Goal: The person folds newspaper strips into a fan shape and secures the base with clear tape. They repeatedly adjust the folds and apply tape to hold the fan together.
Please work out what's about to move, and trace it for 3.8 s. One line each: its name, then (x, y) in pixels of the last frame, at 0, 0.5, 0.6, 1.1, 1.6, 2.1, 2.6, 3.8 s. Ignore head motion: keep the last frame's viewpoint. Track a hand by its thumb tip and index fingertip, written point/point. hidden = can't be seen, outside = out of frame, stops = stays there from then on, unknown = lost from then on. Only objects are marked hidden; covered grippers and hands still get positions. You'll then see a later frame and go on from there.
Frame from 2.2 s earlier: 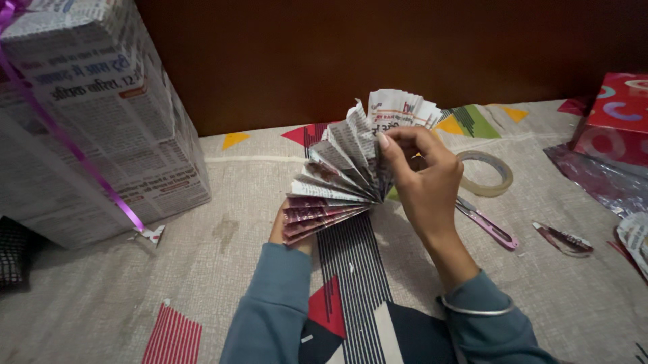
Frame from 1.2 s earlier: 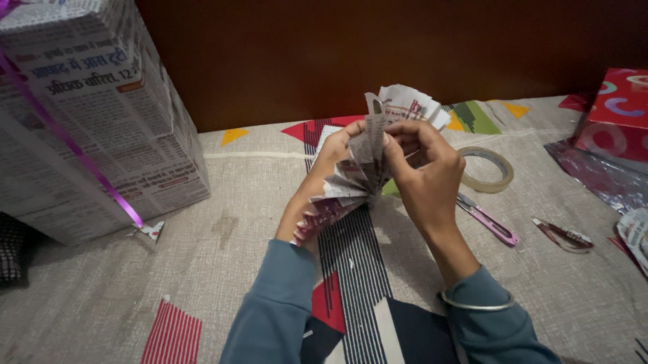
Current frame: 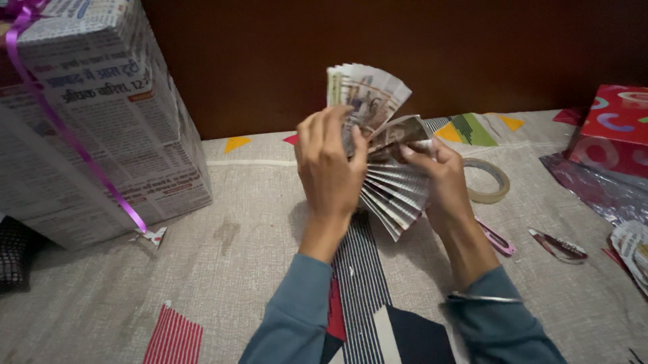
pleated newspaper fan: (383, 147) (376, 156) (374, 152) (330, 133) (352, 148) (359, 147) (354, 147) (366, 139)
left hand: (356, 127)/(346, 106) (340, 128)/(333, 115) (329, 128)/(319, 118) (307, 137)/(296, 134) (335, 143)/(321, 143) (339, 150)/(337, 160) (347, 175)/(326, 150) (366, 180)/(346, 142)
right hand: (407, 154)/(402, 150) (413, 157)/(406, 152) (423, 151)/(411, 145) (438, 138)/(415, 162) (386, 160)/(388, 169) (387, 154)/(389, 172) (389, 160)/(389, 156) (378, 185)/(391, 170)

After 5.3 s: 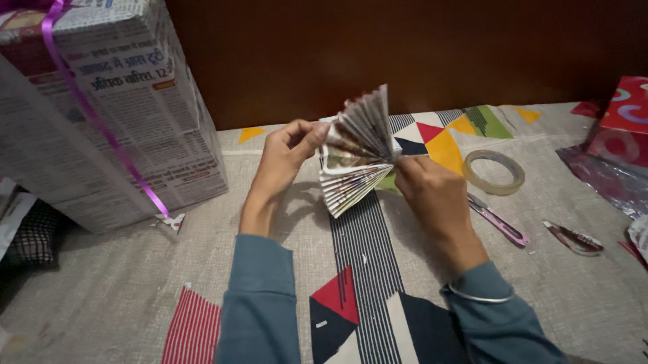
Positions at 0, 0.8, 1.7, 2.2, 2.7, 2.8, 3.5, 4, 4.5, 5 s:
pleated newspaper fan: (358, 150) (359, 144) (360, 147) (326, 138) (356, 156) (363, 145) (391, 96) (386, 109) (392, 102) (376, 123)
small newspaper-wrapped box: (349, 144) (349, 144) (349, 144) (349, 144) (349, 144) (349, 144) (362, 140) (377, 143) (379, 141) (374, 145)
left hand: (326, 129)/(330, 134) (345, 164)/(346, 151) (382, 192)/(393, 127) (368, 157)/(368, 155) (300, 164)/(327, 155) (288, 145)/(297, 145) (343, 131)/(319, 151) (355, 141)/(336, 128) (363, 146)/(344, 139) (365, 168)/(353, 146)
right hand: (399, 172)/(399, 162) (397, 172)/(399, 159) (393, 170)/(395, 161) (389, 173)/(389, 161) (401, 170)/(400, 160) (415, 161)/(416, 155) (413, 145)/(417, 142) (411, 144)/(412, 143) (415, 144)/(420, 138) (397, 164)/(405, 163)

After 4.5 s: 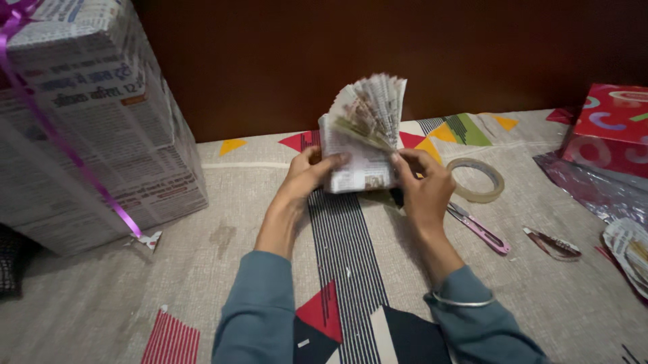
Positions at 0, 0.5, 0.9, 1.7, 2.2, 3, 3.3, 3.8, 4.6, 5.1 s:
pleated newspaper fan: (373, 114) (357, 136) (360, 139) (357, 141) (359, 139) (381, 111) (378, 105) (384, 116) (416, 156) (414, 158)
small newspaper-wrapped box: (356, 157) (352, 160) (353, 155) (350, 153) (350, 151) (335, 160) stops
left hand: (345, 159)/(327, 151) (348, 181)/(336, 158) (348, 182)/(338, 166) (345, 181)/(337, 167) (351, 181)/(343, 169) (326, 150)/(313, 139) (386, 154)/(366, 153) (362, 151)/(352, 139) (391, 167)/(381, 174) (388, 163)/(385, 161)
right hand: (396, 156)/(401, 150) (380, 176)/(387, 175) (382, 179)/(390, 179) (378, 180)/(392, 174) (381, 177)/(390, 177) (380, 166)/(370, 172) (377, 174)/(365, 174) (388, 166)/(375, 173) (406, 149)/(390, 153) (404, 149)/(394, 152)

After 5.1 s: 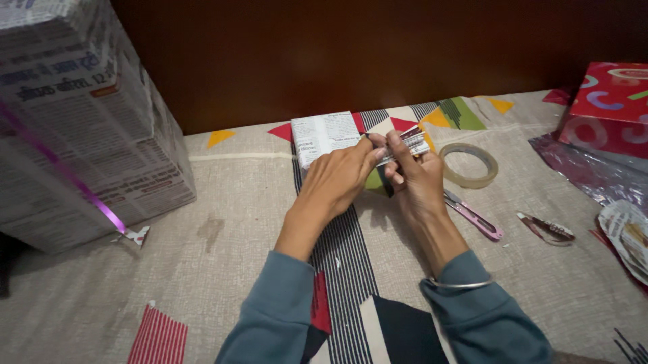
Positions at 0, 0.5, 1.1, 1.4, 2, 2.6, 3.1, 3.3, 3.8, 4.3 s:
pleated newspaper fan: (405, 145) (404, 126) (384, 117) (323, 142) (249, 180) (243, 184) (221, 205) stops
roll of clear tape: (468, 165) (468, 165) (468, 165) (468, 165) (462, 169) (384, 154) (333, 219) (326, 216) (314, 196) (327, 192)
left hand: (378, 150)/(376, 148) (354, 145)/(352, 161) (355, 163)/(345, 174) (304, 193)/(295, 195) (257, 210)/(253, 226) (269, 190)/(244, 215) (319, 199)/(335, 181) (308, 193)/(320, 181) (292, 175)/(321, 175) (319, 185)/(320, 159)
right hand: (395, 135)/(385, 139) (421, 128)/(401, 128) (369, 151)/(366, 162) (350, 178)/(350, 179) (439, 171)/(444, 169) (399, 153)/(399, 139) (366, 201)/(353, 186) (373, 200)/(343, 189) (346, 227)/(341, 206) (358, 209)/(351, 186)

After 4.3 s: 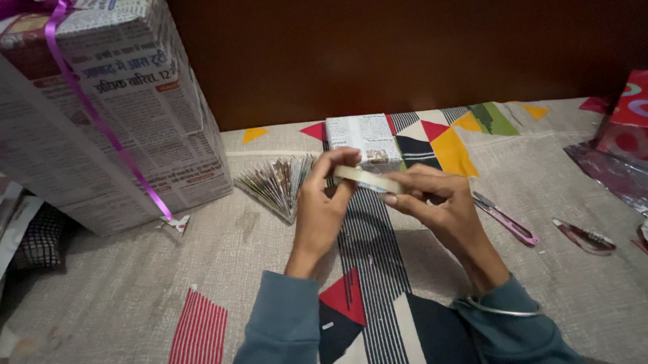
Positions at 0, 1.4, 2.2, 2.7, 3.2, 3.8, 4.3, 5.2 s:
roll of clear tape: (369, 181) (369, 183) (366, 183) (380, 173) (367, 191) (371, 193) (371, 201) (369, 196)
left hand: (355, 178)/(356, 153) (381, 191)/(368, 162) (374, 193)/(366, 174) (369, 188)/(356, 162) (375, 194)/(370, 176) (377, 188)/(362, 174) (361, 183)/(348, 175) (357, 171)/(349, 171)
right hand: (392, 202)/(385, 180) (398, 184)/(390, 176) (391, 194)/(383, 175) (429, 176)/(411, 170) (397, 191)/(383, 184) (381, 200)/(376, 182) (369, 204)/(366, 191) (372, 206)/(371, 192)

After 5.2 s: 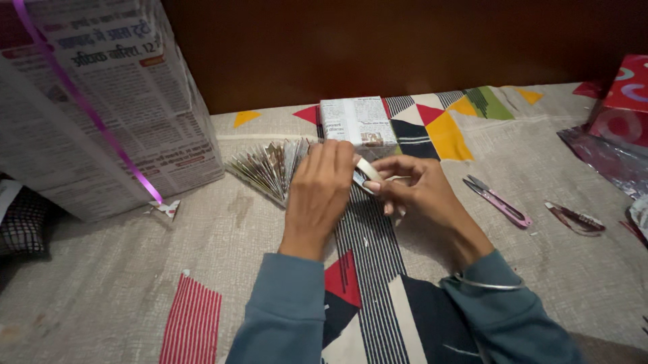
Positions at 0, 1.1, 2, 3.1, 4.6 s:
roll of clear tape: (369, 176) (375, 183) (372, 176) (379, 177) (383, 180)
pink thread snips: (498, 202) (498, 202) (498, 202) hidden (411, 145)
left hand: (356, 153)/(347, 153) (364, 168)/(358, 158) (333, 142)/(336, 148) (347, 140)/(347, 147) (360, 140)/(358, 144)
right hand: (370, 188)/(369, 175) (373, 189)/(370, 174) (405, 189)/(395, 173) (477, 157)/(474, 154) (415, 156)/(404, 138)

